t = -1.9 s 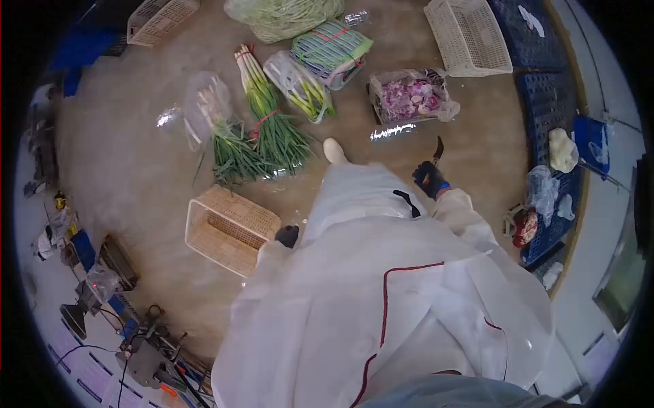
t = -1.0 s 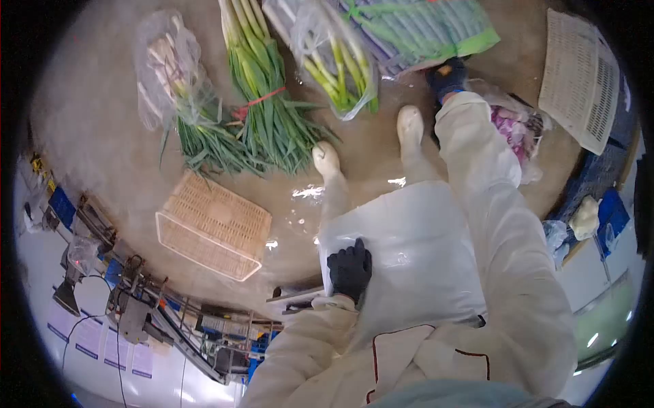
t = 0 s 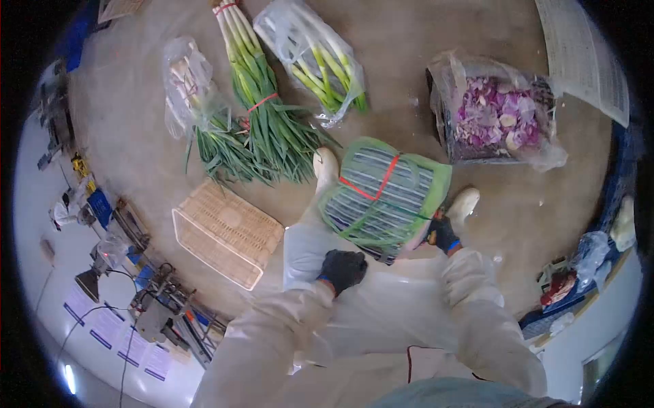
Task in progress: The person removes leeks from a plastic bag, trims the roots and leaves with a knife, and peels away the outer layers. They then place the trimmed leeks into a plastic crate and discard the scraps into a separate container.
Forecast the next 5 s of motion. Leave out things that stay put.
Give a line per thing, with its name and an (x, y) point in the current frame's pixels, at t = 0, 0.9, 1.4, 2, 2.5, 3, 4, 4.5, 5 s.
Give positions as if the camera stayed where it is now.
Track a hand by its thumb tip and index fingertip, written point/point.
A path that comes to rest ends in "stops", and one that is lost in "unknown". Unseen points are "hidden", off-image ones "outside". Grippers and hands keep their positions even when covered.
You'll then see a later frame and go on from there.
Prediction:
curved knife with wooden handle: (437, 214) (413, 158) (398, 129) (316, 85) (360, 97) (351, 46) (369, 114) (379, 81) (406, 140)
plastic bag of trimmed leeks: (312, 59) (312, 59) (312, 59) (309, 55) (309, 77) (313, 60) (325, 69) (325, 63) (328, 54)
thick trimmed leek: hidden hidden hidden hidden hidden hidden hidden (333, 59) (363, 103)
slender curved trimmed leek: hidden hidden hidden hidden hidden hidden hidden (344, 52) (358, 110)
left hand: (367, 262)/(358, 262) (392, 222)/(387, 207) (356, 303)/(348, 294) (323, 251)/(316, 231) (330, 279)/(323, 262) (341, 273)/(335, 256) (343, 272)/(337, 255) (345, 267)/(338, 250) (347, 260)/(340, 244)
right hand: (428, 222)/(425, 218) (396, 207)/(398, 207) (385, 146)/(390, 143) (320, 96)/(324, 90) (349, 119)/(346, 113) (330, 77)/(326, 63) (358, 128)/(353, 110) (361, 87)/(356, 71) (404, 139)/(393, 134)

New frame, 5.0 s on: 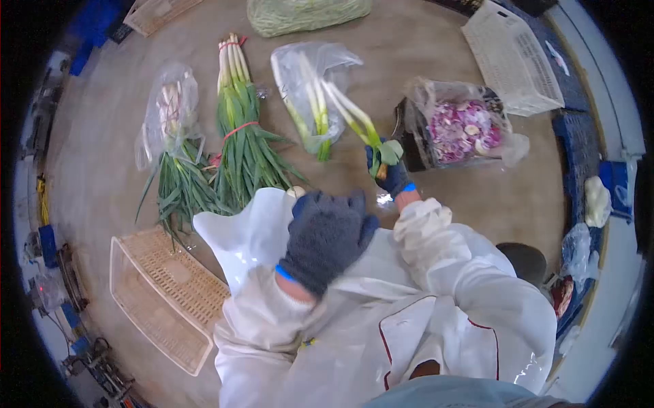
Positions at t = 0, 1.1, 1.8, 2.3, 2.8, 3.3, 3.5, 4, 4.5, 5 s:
curved knife with wooden handle: (392, 143) (501, 197) (544, 172) (532, 166) (531, 161) (517, 155) (504, 156) (481, 151) (466, 158) (556, 122)
thick trimmed leek: (352, 108) (403, 55) (469, 112) (450, 128) (387, 150) (355, 146) (342, 123) (321, 104) hidden hidden
slender curved trimmed leek: (346, 116) (442, 80) (511, 180) (509, 177) (509, 173) (503, 161) (492, 156) (471, 147) (454, 164) (544, 132)
left hand: (371, 221)/(358, 197) (457, 159)/(447, 109) (478, 206)/(483, 169) (469, 187)/(465, 152) (407, 167)/(400, 150) (369, 144)/(366, 140) (354, 122)/(350, 116) (303, 110)/(295, 109) (312, 94)/(293, 83) (392, 115)/(385, 94)
right hand: (390, 143)/(379, 139) (471, 225)/(476, 192) (525, 189)/(515, 149) (516, 169)/(510, 149) (510, 169)/(503, 148) (496, 170)/(491, 153) (483, 170)/(479, 155) (460, 169)/(457, 156) (453, 175)/(448, 165) (538, 127)/(537, 122)

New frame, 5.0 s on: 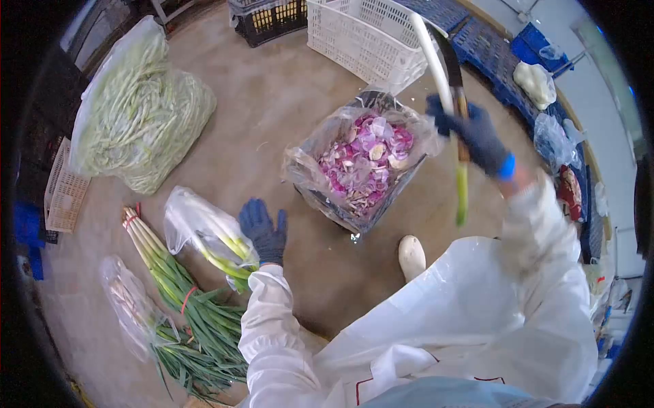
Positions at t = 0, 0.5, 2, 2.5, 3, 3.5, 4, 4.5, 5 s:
curved knife with wooden handle: (456, 87) (415, 41) (471, 122) (495, 129) (591, 158) (598, 166) (552, 201) (458, 158) (446, 137)
plastic bag of trimmed leeks: (209, 235) (209, 235) (221, 217) (201, 233) (323, 109) (443, 148) (443, 148) (443, 148) hidden
slender curved trimmed leek: (450, 112) (423, 63) (473, 159) (484, 155) (563, 162) (568, 169) (468, 221) (326, 233) (272, 241)
lined black crate of onion scraps: (362, 161) (363, 165) (336, 201) stops
white plastic crate: (373, 39) (376, 49) (447, 131) stops
left hand: (287, 216)/(265, 202) (360, 228)/(346, 214) (262, 221)/(222, 238) (209, 239)/(203, 236) (377, 110)/(390, 121) (486, 183)/(482, 189) (463, 290)/(458, 267) (358, 303)/(352, 286) (286, 271)/(272, 264)
right hand: (438, 115)/(433, 106) (408, 54)/(412, 48) (452, 145)/(448, 133) (474, 154)/(462, 138) (592, 190)/(583, 170) (584, 175)/(578, 159) (550, 230)/(533, 210) (462, 170)/(462, 163) (449, 159)/(443, 144)

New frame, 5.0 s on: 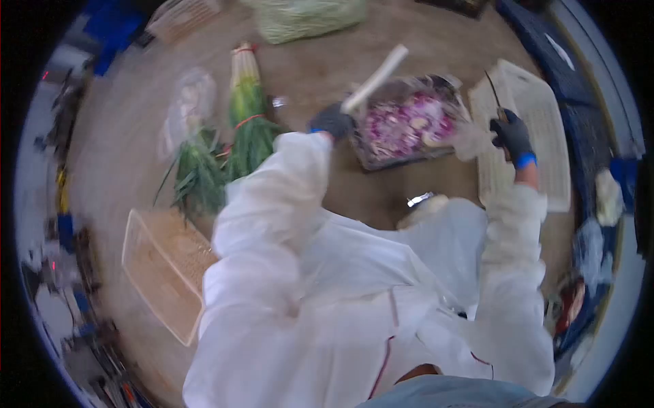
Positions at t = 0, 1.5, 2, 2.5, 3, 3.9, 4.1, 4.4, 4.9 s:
curved knife with wooden handle: (499, 108) (443, 107) (431, 99) (428, 103) (424, 104) (406, 105) (394, 108) stops
slender curved trimmed leek: (356, 100) (381, 131) stops
large leek bundle with red ties: (250, 117) (250, 117) (250, 117) (250, 117) (240, 123) (245, 153) (249, 151) (253, 152) (277, 146)
smaller bunch of leafy leeks: (194, 143) (191, 143) (190, 146) (203, 144) (209, 152) stops
large clear plastic bag: (189, 107) (190, 115) (194, 117) (204, 111) (221, 110) stops
left hand: (352, 116)/(346, 109) (220, 149)/(210, 141) (212, 152)/(210, 153) (244, 126)/(230, 117) (240, 142)/(233, 127) (263, 127)/(251, 119) (271, 134)/(267, 125) (277, 127)/(263, 120) (291, 143)/(276, 131)
right hand: (493, 119)/(495, 114) (447, 122)/(446, 111) (434, 116)/(433, 103) (430, 119)/(427, 104) (431, 121)/(427, 107) (414, 124)/(406, 106) (406, 126)/(397, 108) stops

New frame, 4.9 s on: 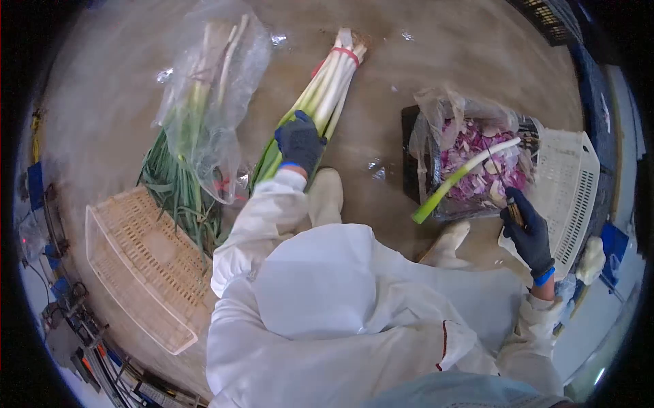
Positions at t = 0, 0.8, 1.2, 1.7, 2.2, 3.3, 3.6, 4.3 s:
curved knife with wooden handle: (507, 190) (509, 193) (509, 193) (503, 196) (377, 93) (472, 96) (499, 178) (304, 201)
large leek bundle with red ties: (298, 133) (288, 129) (291, 142) (314, 129) (321, 122) (298, 146) (280, 165) (273, 183)
left hand: (325, 141)/(304, 115) (280, 125)/(272, 105) (330, 160)/(316, 134) (317, 67)/(308, 66) (317, 75)/(307, 70) (260, 87)/(258, 86) (283, 188)/(268, 169) (247, 211)/(248, 202)
right hand: (510, 220)/(512, 191) (512, 220)/(515, 192) (512, 223)/(515, 194) (507, 227)/(509, 196) (393, 118)/(393, 102) (463, 121)/(464, 108) (494, 204)/(495, 185) (330, 214)/(321, 200)

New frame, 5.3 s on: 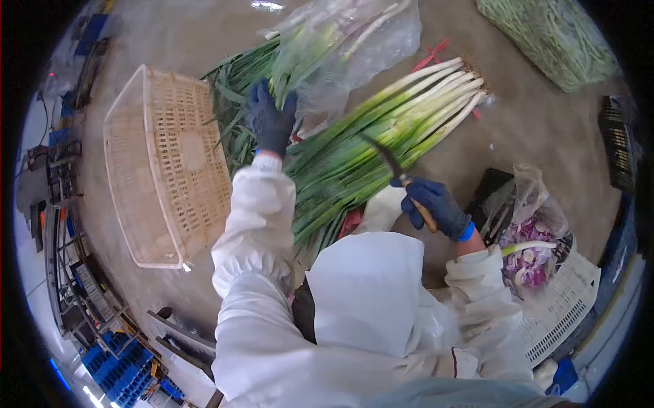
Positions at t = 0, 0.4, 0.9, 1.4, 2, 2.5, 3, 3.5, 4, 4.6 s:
curved knife with wooden handle: (402, 176) (491, 108) (543, 130) (556, 141) (566, 139) (588, 226) (571, 364) (575, 232) (506, 91) (440, 114)
smaller bunch of leafy leeks: (281, 71) (281, 71) (281, 71) (346, 84) (353, 87) (353, 87) (353, 87) (353, 87) (357, 88) (346, 89)
large clear plastic bag: (353, 46) (388, 36) (473, 108) (469, 124) (477, 125) (485, 115) stops
short white leek stalk: hidden (382, 89) (382, 89) (382, 89) (394, 114) (556, 214) (594, 324) hidden hidden hidden
left hand: (294, 97)/(274, 83) (437, 55)/(433, 38) (476, 183)/(490, 149) (369, 97)/(362, 67) (344, 141)/(348, 120) (471, 168)/(492, 153) (411, 131)/(411, 120) (383, 99)/(368, 52) (384, 107)/(374, 75) (373, 91)/(369, 71)
right hand: (409, 189)/(396, 187) (484, 126)/(471, 112) (529, 149)/(523, 133) (536, 154)/(545, 140) (547, 141)/(565, 140) (570, 235)/(568, 220) (572, 369)/(573, 366) (555, 241)/(564, 229) (499, 111)/(510, 96) (441, 126)/(443, 135)

